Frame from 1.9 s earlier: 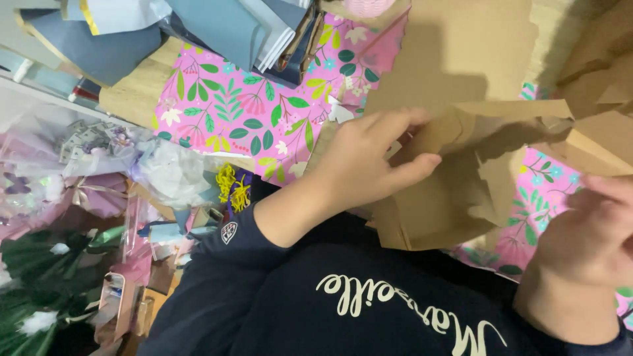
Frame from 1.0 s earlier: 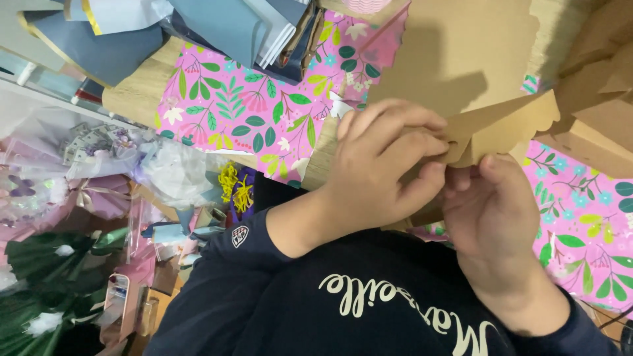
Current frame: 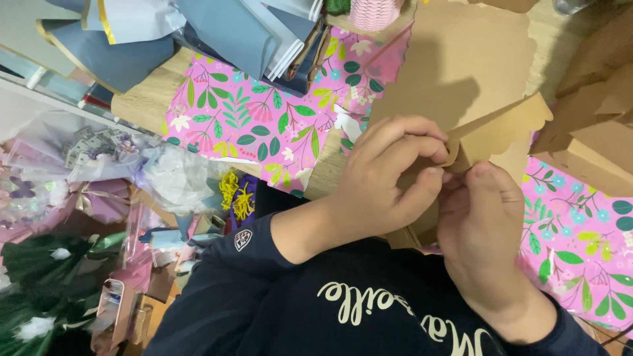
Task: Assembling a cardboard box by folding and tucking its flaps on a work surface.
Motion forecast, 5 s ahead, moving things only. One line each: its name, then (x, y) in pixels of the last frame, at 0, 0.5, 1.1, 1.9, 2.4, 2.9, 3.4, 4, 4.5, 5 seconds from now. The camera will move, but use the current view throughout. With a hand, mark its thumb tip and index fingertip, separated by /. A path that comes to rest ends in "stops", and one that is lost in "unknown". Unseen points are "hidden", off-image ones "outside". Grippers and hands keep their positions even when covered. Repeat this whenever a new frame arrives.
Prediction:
brown cardboard box: (467, 163) (468, 161) (481, 168) (467, 168) (443, 180) (433, 174) (435, 164) (363, 119) (356, 118) (412, 113)
left hand: (433, 159)/(440, 157) (441, 162)/(445, 164) (456, 172)/(458, 171) (445, 169)/(442, 171) (428, 176)/(425, 172) (411, 164)/(397, 163) (407, 144)/(403, 154) (349, 158)/(350, 169) (363, 201)/(366, 197) (376, 184)/(379, 183)
right hand: (476, 162)/(460, 186) (486, 170)/(454, 174) (474, 177)/(482, 178) (468, 174)/(464, 174) (444, 169)/(452, 160) (434, 155)/(430, 152) (428, 155)/(418, 143) (370, 169)/(372, 177) (383, 185)/(384, 193) (394, 178)/(401, 172)

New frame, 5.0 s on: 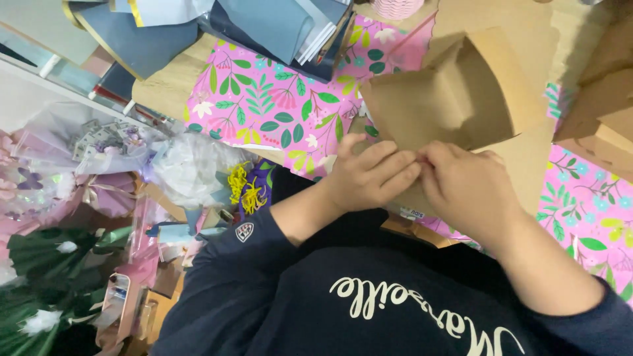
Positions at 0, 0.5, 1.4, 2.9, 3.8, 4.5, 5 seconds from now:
brown cardboard box: (447, 99) (439, 106) (441, 106) (453, 111) (471, 165) (443, 158) (439, 177)
left hand: (412, 168)/(414, 168) (389, 170)/(383, 169) (393, 161)/(386, 158) (391, 175)/(389, 147) (410, 176)/(394, 153) (406, 173)/(395, 110) (410, 152)/(404, 133)
right hand: (423, 165)/(429, 160) (396, 167)/(398, 163) (398, 164)/(400, 164) (422, 174)/(414, 175) (511, 191)/(503, 185) (480, 172)/(486, 148) (478, 174)/(493, 147)

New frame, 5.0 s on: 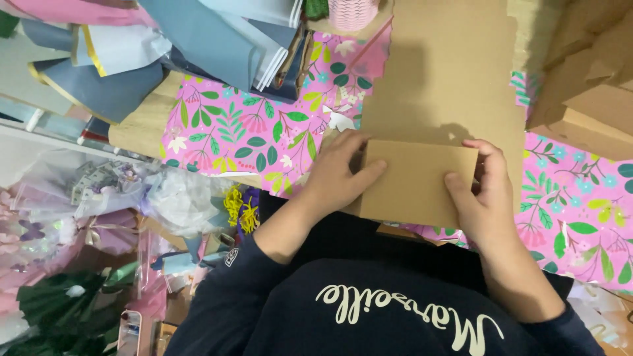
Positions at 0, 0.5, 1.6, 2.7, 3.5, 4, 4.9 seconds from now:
brown cardboard box: (415, 182) (420, 185) (467, 205) (462, 221) (601, 182) (612, 183) (607, 185)
left hand: (381, 163)/(375, 143) (377, 165)/(379, 150) (461, 218)/(449, 183) (403, 187)/(436, 171) (581, 149)/(540, 114) (586, 147)/(562, 122) (404, 222)/(417, 173)
right hand: (454, 175)/(465, 145) (455, 176)/(474, 139) (495, 247)/(511, 164) (510, 252)/(508, 203) outside (599, 225)/outside (466, 221)/(487, 179)

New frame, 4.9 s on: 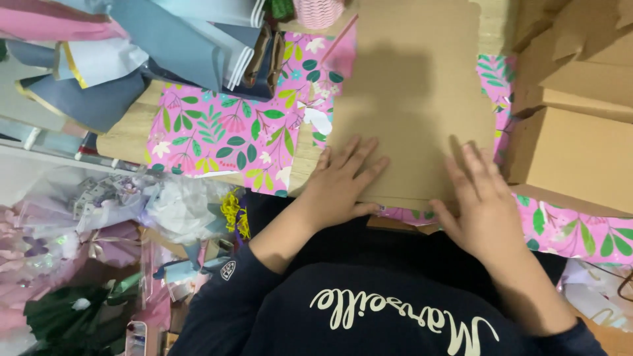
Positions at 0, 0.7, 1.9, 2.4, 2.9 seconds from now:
flat cardboard box blank: (415, 99) (412, 106) (404, 113) (405, 105) (403, 106)
left hand: (378, 210)/(386, 161) (368, 208)/(359, 149) (336, 211)/(347, 172) (334, 197)/(338, 183) (327, 187)/(334, 182)
right hand: (434, 204)/(450, 161) (426, 220)/(448, 168) (426, 223)/(440, 192) (424, 217)/(430, 189) (438, 203)/(428, 195)

